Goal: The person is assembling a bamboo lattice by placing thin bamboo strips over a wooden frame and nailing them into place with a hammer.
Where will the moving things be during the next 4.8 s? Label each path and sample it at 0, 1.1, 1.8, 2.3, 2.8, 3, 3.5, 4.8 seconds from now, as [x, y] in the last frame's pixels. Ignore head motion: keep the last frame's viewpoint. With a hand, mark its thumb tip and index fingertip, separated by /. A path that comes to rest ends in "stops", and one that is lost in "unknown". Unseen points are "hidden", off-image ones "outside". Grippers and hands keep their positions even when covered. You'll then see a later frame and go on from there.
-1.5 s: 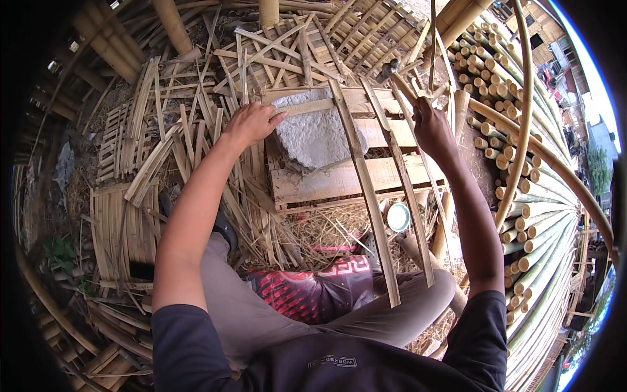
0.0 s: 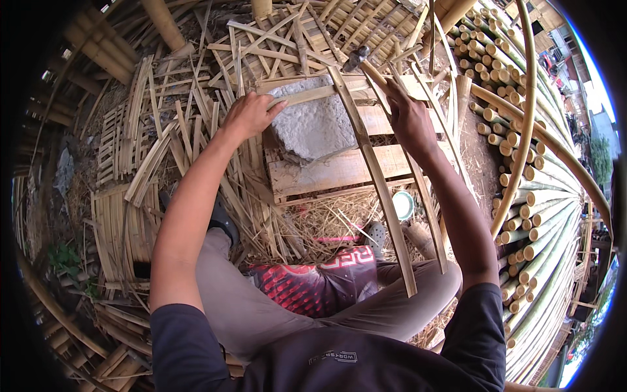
hammer with wooden handle: [380, 80] [380, 86] [371, 105] [460, 237] [457, 272] [417, 286] [312, 313] [286, 250]
left hand: [285, 103]/[268, 111] [286, 106]/[268, 110] [286, 108]/[269, 109] [283, 108]/[259, 102] [305, 206]/[291, 176] [306, 278]/[302, 258] [309, 318]/[312, 307] [280, 218]/[286, 224]
right hand: [391, 102]/[385, 84] [393, 109]/[385, 89] [387, 121]/[380, 103] [458, 243]/[461, 226] [452, 274]/[453, 264] [412, 285]/[412, 277] [307, 331]/[301, 309] [458, 122]/[455, 121]

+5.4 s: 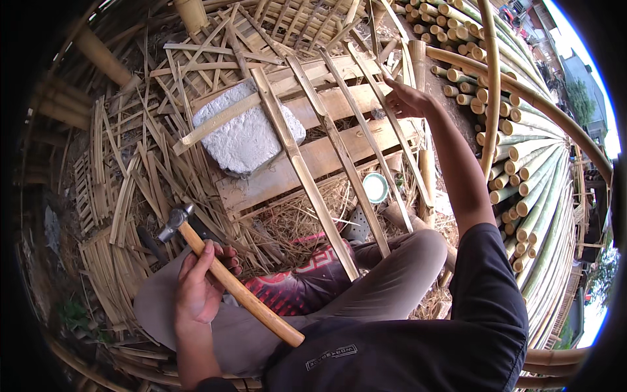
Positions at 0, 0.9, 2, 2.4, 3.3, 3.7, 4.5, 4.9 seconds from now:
hammer with wooden handle: [228, 278] [228, 288] [230, 293] [228, 295] [244, 300] [262, 284] [284, 280] [280, 285]
left hand: [208, 243]/[216, 250] [207, 247]/[217, 256] [206, 247]/[221, 255] [205, 249]/[216, 256] [216, 259]/[239, 263] [247, 261]/[265, 259] [277, 287]/[268, 274] [112, 249]/[119, 236]
right hand: [382, 81]/[383, 102] [366, 107]/[380, 110] [380, 87]/[392, 106] [395, 103]/[395, 101] [339, 222]/[336, 218] [303, 317]/[299, 312] [291, 297]/[290, 297] [287, 297]/[285, 296]

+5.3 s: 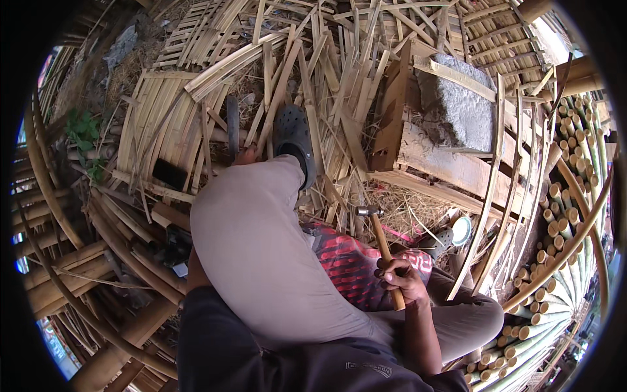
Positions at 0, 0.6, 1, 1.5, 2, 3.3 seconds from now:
flat bamboo strip: [309, 101] [309, 101] [309, 101] [309, 101] [323, 112] [311, 59]
left hand: [259, 159]/[255, 151] [254, 153]/[248, 145] [257, 136]/[251, 127] [316, 122]/[311, 121] [324, 123]/[317, 128] [296, 96]/[292, 92]

